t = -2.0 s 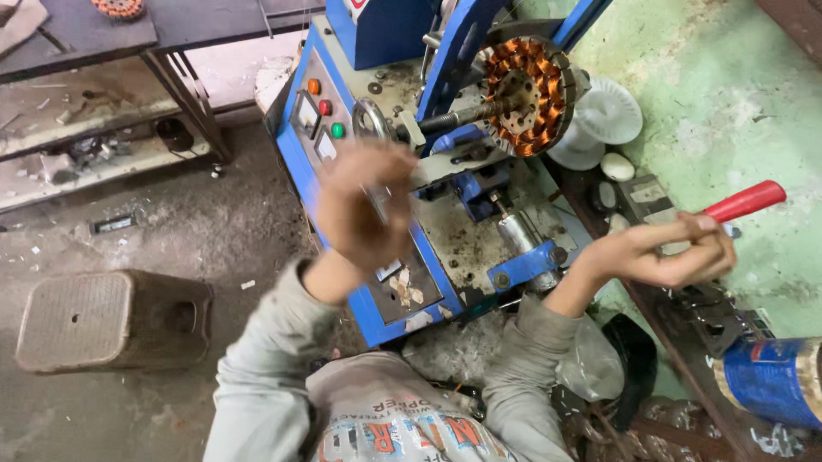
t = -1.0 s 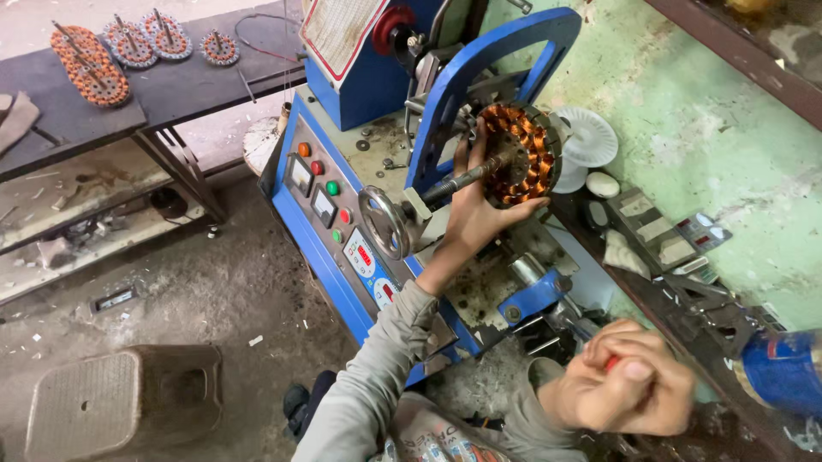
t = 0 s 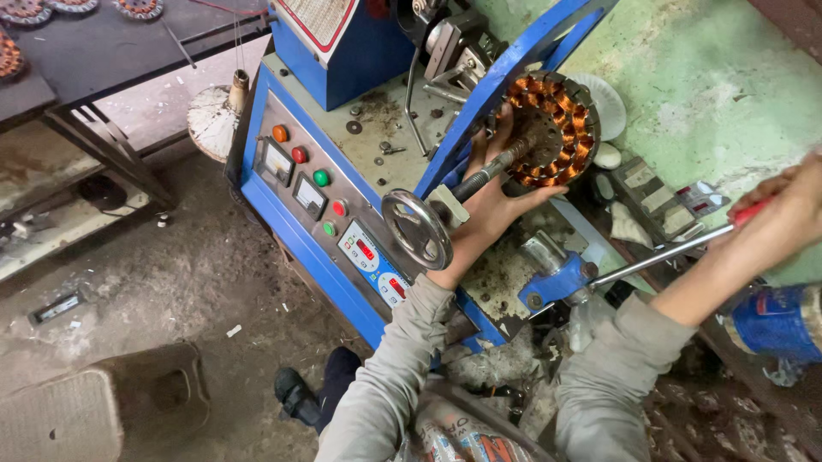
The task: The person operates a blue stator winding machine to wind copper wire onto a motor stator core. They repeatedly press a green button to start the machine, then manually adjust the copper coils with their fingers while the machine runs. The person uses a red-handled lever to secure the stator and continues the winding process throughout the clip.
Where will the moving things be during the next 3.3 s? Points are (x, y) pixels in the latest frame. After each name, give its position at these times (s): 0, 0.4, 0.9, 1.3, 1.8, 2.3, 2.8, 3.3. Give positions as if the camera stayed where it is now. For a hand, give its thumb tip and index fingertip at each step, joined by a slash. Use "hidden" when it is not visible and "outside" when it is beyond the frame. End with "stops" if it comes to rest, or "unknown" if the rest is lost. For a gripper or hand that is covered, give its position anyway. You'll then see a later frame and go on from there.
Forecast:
red-handled metal lever: (700, 240) (689, 219) stops
right hand: (802, 167)/(793, 174) (706, 120)/(719, 89) (555, 94)/(542, 80) (543, 87)/(537, 60) (538, 91)/(514, 73) (549, 92)/(544, 60) (541, 94)/(528, 67) (539, 99)/(521, 77)

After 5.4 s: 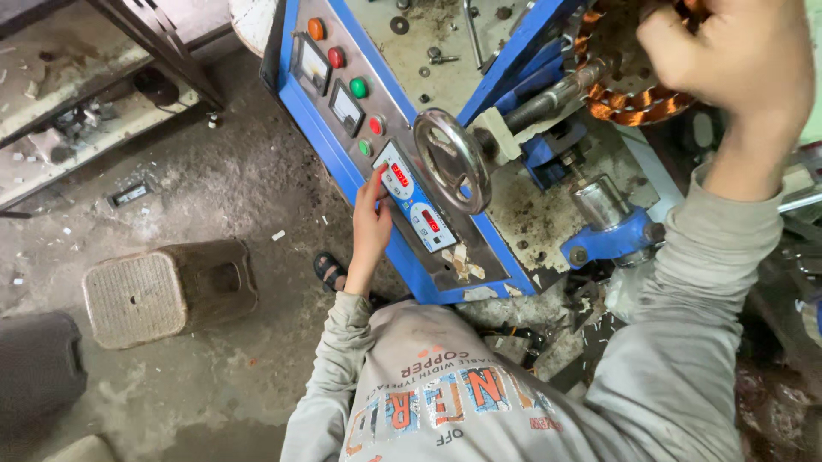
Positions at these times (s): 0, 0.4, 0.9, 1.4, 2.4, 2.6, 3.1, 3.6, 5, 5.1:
copper-wound stator: (629, 64) (642, 53) (641, 48) (648, 42) (643, 53) (643, 50) (662, 49) stops
left hand: (382, 210)/(382, 170) (385, 206)/(381, 167) (380, 201)/(379, 173) (380, 199)/(376, 178) (554, 257)/(578, 242) (556, 217)/(566, 200) (551, 214)/(555, 199) (546, 218)/(549, 201) (544, 229)/(547, 215) (544, 228)/(543, 219)
right hand: (686, 23)/(673, 7) (668, 10)/outside (675, 7)/outside (675, 9)/outside outside outside outside (647, 170)/(687, 143) (566, 215)/(610, 165) (564, 218)/(612, 162)

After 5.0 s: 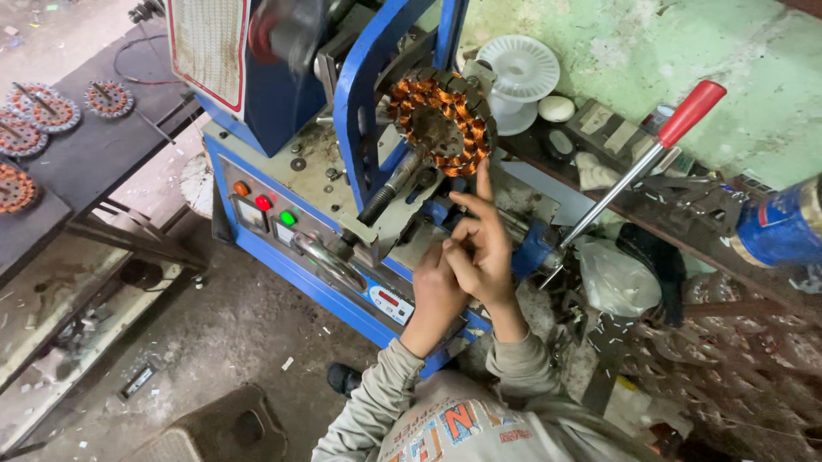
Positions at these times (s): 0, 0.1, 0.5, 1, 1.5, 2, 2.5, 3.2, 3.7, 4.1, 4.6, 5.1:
right hand: (454, 241)/(458, 196) (453, 244)/(457, 194) (490, 213)/(498, 179) (497, 149)/(506, 151) (481, 177)/(489, 161) (468, 189)/(487, 155) (473, 181)/(483, 156) (471, 185)/(497, 151) (473, 185)/(494, 150) (481, 177)/(488, 151) (466, 181)/(490, 148) (477, 168)/(492, 127)

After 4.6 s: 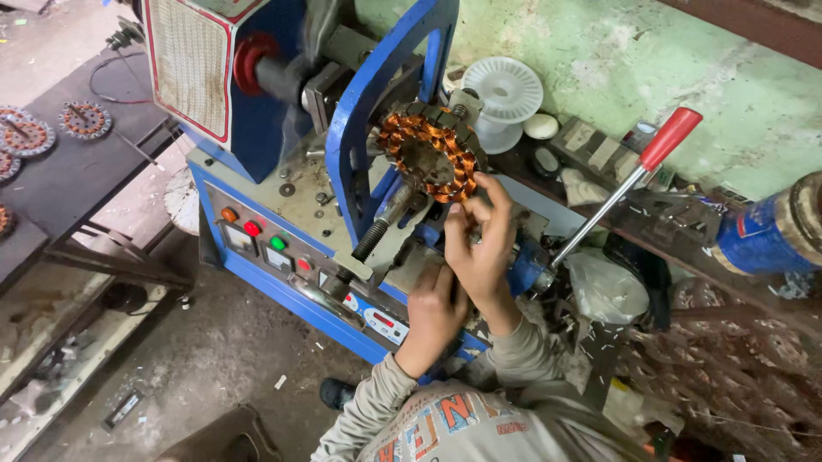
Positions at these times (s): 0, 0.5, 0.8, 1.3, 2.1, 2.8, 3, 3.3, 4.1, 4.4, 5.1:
right hand: (458, 210)/(481, 179) (471, 202)/(484, 164) (475, 146)/(486, 134) (462, 121)/(477, 119) (444, 184)/(445, 184) (443, 182)/(441, 171) (446, 181)/(463, 174) (456, 171)/(476, 153) (509, 159)/(486, 135) (520, 155)/(486, 130) (520, 153)/(494, 127)

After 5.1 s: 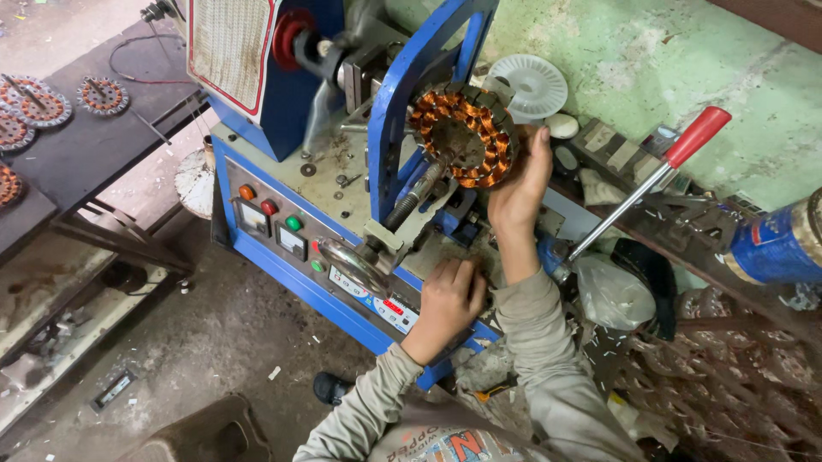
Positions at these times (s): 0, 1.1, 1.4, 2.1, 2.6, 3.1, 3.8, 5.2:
red-handled metal lever: (646, 185) (646, 185) (646, 185) (646, 185) (646, 185) (646, 185) (639, 249) (571, 347)
bent metal winding arm: hidden (312, 100) (312, 100) (314, 94) (306, 44) (315, 71) (324, 97) (324, 97)
left hand: (479, 276)/(476, 264) (480, 276)/(474, 264) (479, 275)/(474, 263) (297, 216)/(311, 177) (292, 73)/(298, 55) (416, 237)/(427, 218) (400, 136)/(425, 98) (400, 145)/(431, 120)
right hand: (549, 136)/(522, 111) (539, 121)/(507, 95) (538, 122)/(507, 97) (525, 127)/(499, 109) (515, 135)/(495, 114) (525, 155)/(505, 143) (736, 208)/(707, 210) (566, 405)/(570, 407)

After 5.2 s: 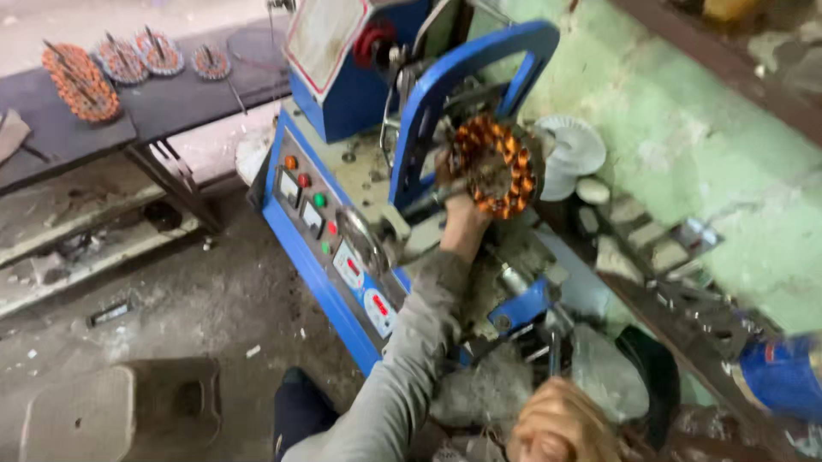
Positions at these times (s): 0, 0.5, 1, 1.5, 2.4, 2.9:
red-handled metal lever: (556, 366) (562, 366) (573, 374) (615, 330) (639, 291) (670, 250)
right hand: (531, 403)/(538, 416) (508, 421)/(523, 422) (532, 420)/(550, 411) (685, 334)/(647, 339) (747, 218)/(695, 258) (778, 129)/(761, 178)

